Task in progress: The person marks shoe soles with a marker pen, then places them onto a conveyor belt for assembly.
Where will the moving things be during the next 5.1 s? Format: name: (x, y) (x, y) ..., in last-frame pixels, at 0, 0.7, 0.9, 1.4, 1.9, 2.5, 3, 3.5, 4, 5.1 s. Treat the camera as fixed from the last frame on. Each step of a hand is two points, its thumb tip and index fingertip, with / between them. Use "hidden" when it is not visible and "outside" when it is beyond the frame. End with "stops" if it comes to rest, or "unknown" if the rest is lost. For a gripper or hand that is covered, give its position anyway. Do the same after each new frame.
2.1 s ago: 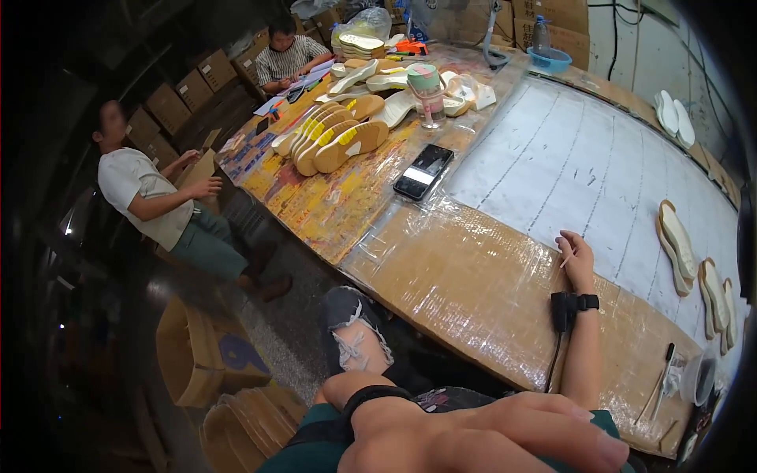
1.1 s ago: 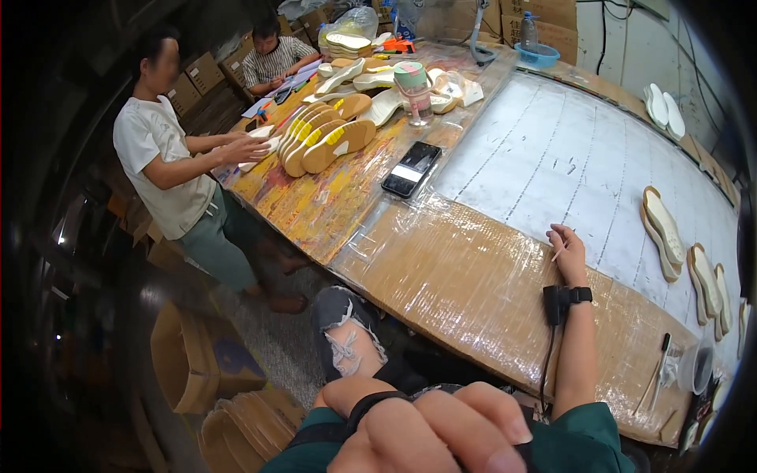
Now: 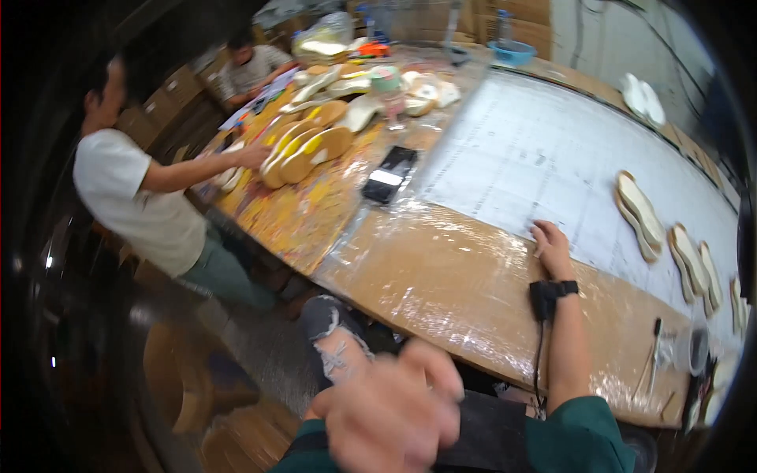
thin pen with blue tip: hidden hidden hidden hidden hidden (518, 317) (484, 347) (495, 384) (515, 354) hidden
stacked pair of white and tan soles: (639, 215) (639, 215) (639, 215) (632, 202) (580, 192) (441, 261) (445, 279) (444, 291) (472, 314) (460, 298)
stacked pair of white and tan soles: (687, 263) (687, 263) (687, 263) (687, 263) (687, 263) (687, 263) (687, 263) (687, 263) (687, 263) (652, 237)
left hand: (422, 472)/(430, 436) (436, 283)/(435, 282) (431, 282)/(429, 282) (437, 282)/(436, 281) (455, 279)/(453, 278) (439, 262)/(443, 239) (413, 271)/(442, 254) (427, 311)/(454, 297) (445, 330)/(464, 315) (402, 300)/(402, 292)
right hand: (534, 229)/(533, 224) (610, 196)/(608, 197) (645, 219)/(653, 234) (632, 221)/(638, 231) (596, 204)/(589, 203) (491, 306)/(511, 252) (461, 338)/(506, 271) (467, 377)/(489, 335) (486, 348)/(519, 284) (673, 253)/(675, 259)

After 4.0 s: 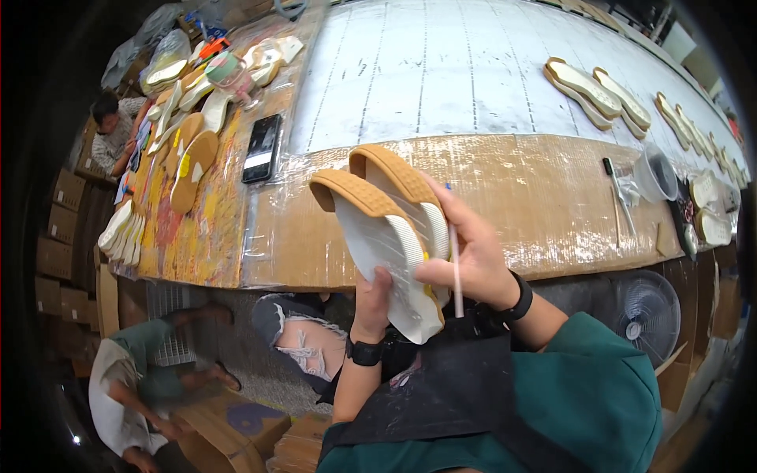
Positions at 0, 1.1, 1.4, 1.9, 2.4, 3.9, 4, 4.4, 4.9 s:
thin pen with blue tip: (455, 258) hidden hidden hidden hidden (463, 301) (465, 299) (460, 248) hidden
stacked pair of white and tan soles: (388, 236) (379, 226) (379, 226) (379, 226) (379, 226) (379, 226) (379, 226) (379, 226) (370, 238)
stacked pair of white and tan soles: (582, 92) (567, 91) (549, 86) (490, 74) (384, 163) (351, 270) (353, 270) (354, 255) (370, 232)
left hand: (378, 266)/(394, 241) (330, 257)/(328, 249) (342, 250)/(338, 243) (332, 255)/(328, 245) (411, 235)/(366, 192) (335, 293)/(364, 254) (337, 296)/(367, 257) (332, 265)/(356, 239) (343, 232)/(352, 219)
right hand: (416, 266)/(421, 180) (596, 100)/(601, 106) (566, 101)/(580, 114) (497, 88)/(485, 88) (449, 194)/(418, 192) (402, 294)/(375, 223) (397, 285)/(370, 217) (396, 226)/(376, 184) (398, 233)/(407, 206)

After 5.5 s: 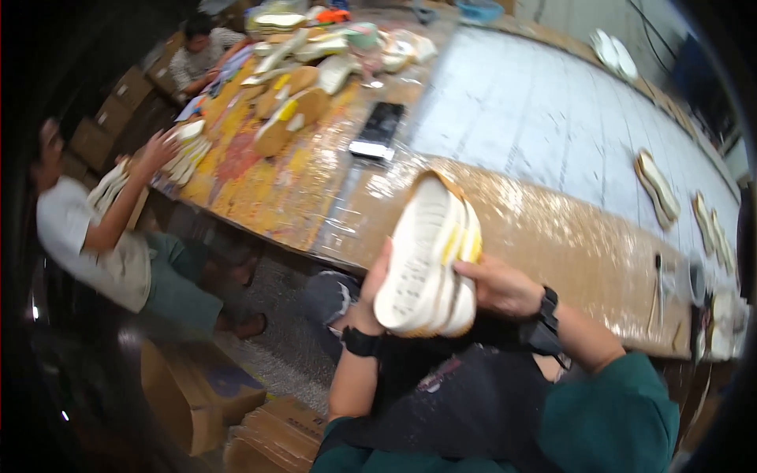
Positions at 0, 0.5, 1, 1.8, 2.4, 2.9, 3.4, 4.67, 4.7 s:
stacked pair of white and tan soles: (459, 263) (332, 159) (283, 97) stops
stacked pair of white and tan soles: (423, 252) (320, 122) (268, 83) stops
left hand: (387, 238)/(431, 237) (342, 239)/(360, 228) (364, 234)/(370, 229) (366, 237)/(370, 233) (365, 239)/(367, 237) (377, 240)/(369, 235) (372, 244)/(368, 247) (365, 240)/(364, 251) (364, 241)/(363, 251)
right hand: (458, 263)/(437, 256) (335, 120)/(323, 125) (326, 105)/(326, 116) (541, 168)/(537, 164) (528, 173)/(525, 169) (526, 173)/(525, 169) (528, 173)/(526, 169) (654, 193)/(660, 209) (652, 195)/(659, 212)

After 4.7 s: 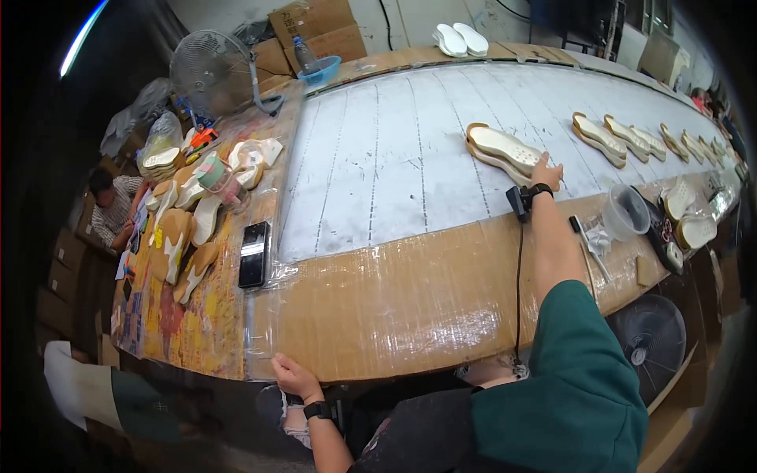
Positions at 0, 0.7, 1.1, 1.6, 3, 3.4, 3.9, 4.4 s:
thin pen with blue tip: hidden hidden (414, 312) (411, 303) (425, 359) (428, 385) (436, 386) hidden
white and tan shoe sole: (506, 147) (366, 252) (319, 397) (335, 411) (327, 390) (327, 402) (328, 363) (351, 344)
white and tan shoe sole: (499, 162) (361, 283) (285, 401) hidden hidden (342, 406) (357, 405) (353, 406)
left hand: (279, 354)/(286, 360) (360, 322)/(318, 305) (346, 371)/(284, 348) (345, 407)/(281, 374) (343, 387)/(281, 372) (322, 391)/(338, 366) (308, 370)/(325, 345) (328, 365)/(297, 342)
right hand: (544, 157)/(561, 167) (419, 292)/(418, 262) (360, 306)/(353, 293) (343, 345)/(348, 336) (376, 357)/(367, 352) (396, 386)/(378, 374) (396, 381)/(375, 351) (388, 341)/(373, 320)

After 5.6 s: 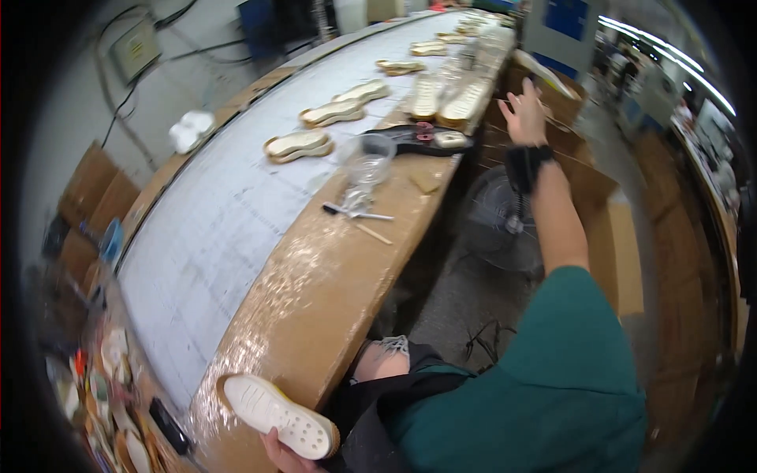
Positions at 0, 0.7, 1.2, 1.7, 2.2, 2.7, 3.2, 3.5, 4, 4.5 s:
thin pen with blue tip: hidden (334, 402) (312, 407) (289, 411) (299, 437) hidden hidden hidden (227, 282) (231, 279)
white and tan shoe sole: (278, 414) (255, 413) (272, 431) (247, 424) (246, 447) (156, 470) hidden hidden hidden hidden
left hand: (270, 430)/(271, 411) (270, 426)/(233, 431) (227, 452)/(214, 437) (272, 436)/(259, 421) (274, 455)/(262, 448) (274, 468)/(278, 453) (279, 455)/(279, 449) (282, 457)/(280, 453) (277, 465)/(277, 462) (279, 463)/(278, 459)
right hand: (528, 83)/(521, 83) (304, 417)/(286, 399) (310, 408)/(297, 397) (274, 425)/(248, 401) (295, 455)/(261, 431) (143, 444)/(152, 454) (218, 463)/(221, 461) (209, 321)/(210, 322) (229, 307)/(216, 281) (228, 297)/(220, 277)

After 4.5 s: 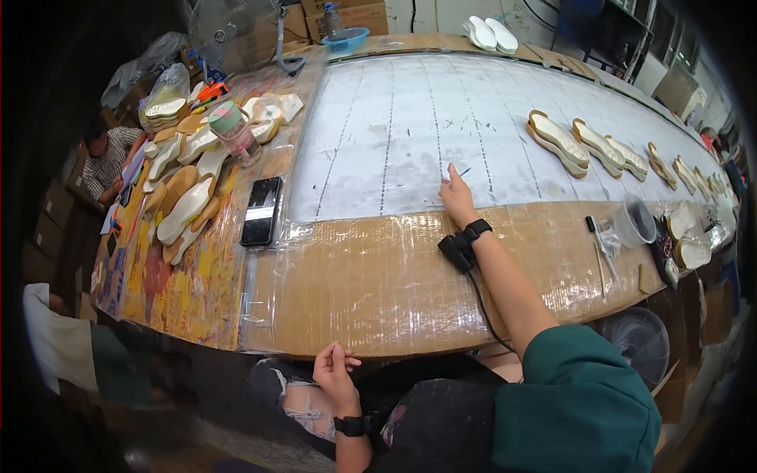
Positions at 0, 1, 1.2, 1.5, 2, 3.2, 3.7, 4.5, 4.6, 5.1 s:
thin pen with blue tip: (459, 175) (441, 178) (438, 181) (432, 182) (435, 178) (418, 201) stops
right hand: (442, 185)/(450, 164) (429, 187)/(425, 184) (425, 190)/(421, 188) (421, 191)/(417, 189) (423, 187)/(419, 184) (422, 191)/(418, 191) (426, 190)/(422, 189) stops

